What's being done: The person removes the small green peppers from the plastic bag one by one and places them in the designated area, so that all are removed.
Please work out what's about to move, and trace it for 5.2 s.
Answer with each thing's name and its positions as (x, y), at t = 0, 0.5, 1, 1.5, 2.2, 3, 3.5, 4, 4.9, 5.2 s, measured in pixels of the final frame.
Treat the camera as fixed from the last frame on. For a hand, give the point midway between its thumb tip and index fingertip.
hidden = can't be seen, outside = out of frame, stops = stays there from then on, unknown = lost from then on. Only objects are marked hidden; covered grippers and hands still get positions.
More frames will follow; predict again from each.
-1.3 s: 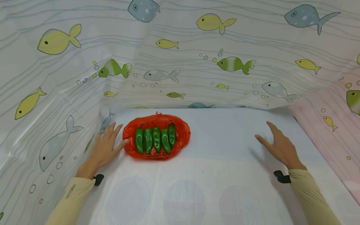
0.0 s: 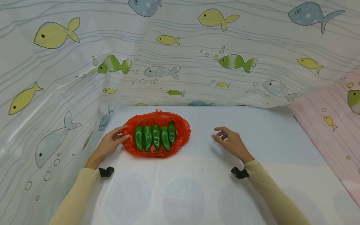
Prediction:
right hand: (210, 134) (194, 132) (180, 131) (169, 131) (164, 126) (167, 125) (167, 124) (166, 124) stops

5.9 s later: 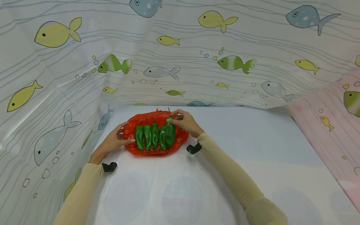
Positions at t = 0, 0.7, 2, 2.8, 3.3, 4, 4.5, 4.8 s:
small green pepper: (170, 133) (179, 134) (202, 134) (214, 134) (217, 135) stops
right hand: (166, 119) (173, 118) (192, 118) (205, 119) (210, 119) (212, 120) stops

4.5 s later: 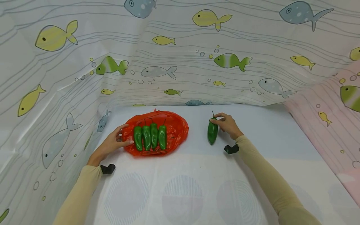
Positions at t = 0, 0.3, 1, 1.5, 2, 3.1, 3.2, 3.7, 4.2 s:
right hand: (210, 119) (210, 120) (210, 119) (211, 119) (211, 116) (191, 117) (189, 117) (180, 119) (173, 121)

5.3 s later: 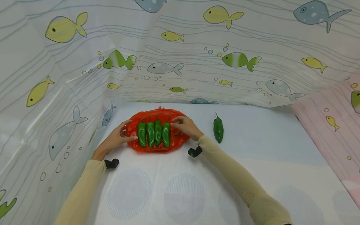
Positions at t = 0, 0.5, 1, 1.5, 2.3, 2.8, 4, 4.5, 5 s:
small green pepper: (166, 134) (166, 134) (166, 134) (166, 134) (166, 135) (166, 134) (170, 132) (176, 129) (182, 128)
right hand: (168, 123) (165, 124) (164, 124) (163, 125) (162, 125) (161, 124) (163, 120) (169, 117) (176, 116)

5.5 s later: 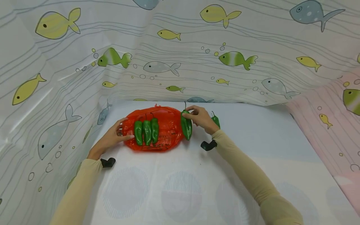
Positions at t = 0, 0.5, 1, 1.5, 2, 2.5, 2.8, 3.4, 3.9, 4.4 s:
small green pepper: (186, 125) (194, 124) (203, 125) (211, 125) (220, 125) (225, 126) (225, 126) (226, 128) (226, 128) (229, 128)
right hand: (181, 113) (189, 112) (198, 113) (207, 112) (215, 113) (221, 114) (222, 115) (222, 117) (223, 118) (226, 116)

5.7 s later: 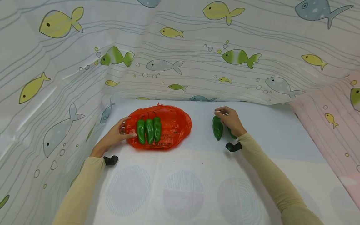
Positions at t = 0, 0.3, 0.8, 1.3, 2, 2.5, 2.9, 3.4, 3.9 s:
right hand: (213, 111) (207, 112) (198, 113) (190, 114) (178, 116) (169, 118) (164, 120) (159, 121) (157, 120)

